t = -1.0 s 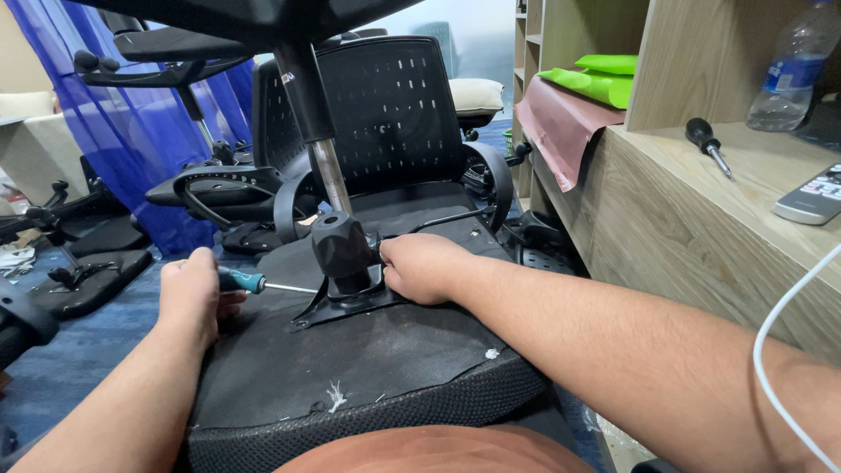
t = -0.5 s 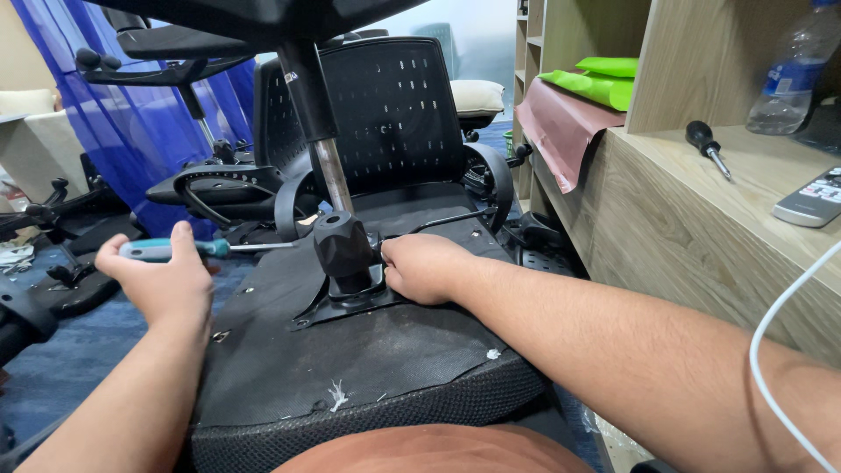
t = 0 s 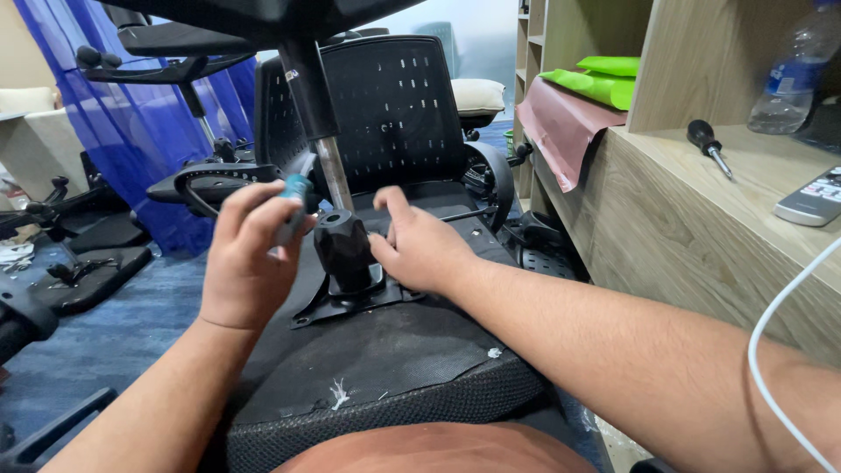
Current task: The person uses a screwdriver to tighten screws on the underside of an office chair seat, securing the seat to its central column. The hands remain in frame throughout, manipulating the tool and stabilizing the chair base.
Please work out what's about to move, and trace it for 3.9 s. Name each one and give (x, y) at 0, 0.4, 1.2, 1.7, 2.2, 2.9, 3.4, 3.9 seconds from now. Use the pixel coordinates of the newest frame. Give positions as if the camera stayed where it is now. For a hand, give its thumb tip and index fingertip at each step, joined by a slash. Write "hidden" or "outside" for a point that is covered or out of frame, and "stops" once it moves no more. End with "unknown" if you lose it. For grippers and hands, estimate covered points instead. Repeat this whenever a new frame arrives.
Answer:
teal-handled screwdriver: (294, 197) (359, 254) (396, 183) (428, 187) (439, 196) (449, 205) (445, 209) (454, 208)
left hand: (309, 222)/(294, 201) (344, 251)/(361, 222) (365, 269)/(337, 214) (366, 283)/(344, 231) (370, 284)/(344, 233) (376, 290)/(350, 249) (373, 260)/(326, 188) (418, 334)/(435, 282)
right hand: (376, 242)/(383, 205) (361, 260)/(328, 196) (378, 196)/(398, 188) (416, 183)/(439, 180) (428, 191)/(447, 181) (438, 201)/(498, 139) (433, 180)/(482, 143) (453, 191)/(486, 157)

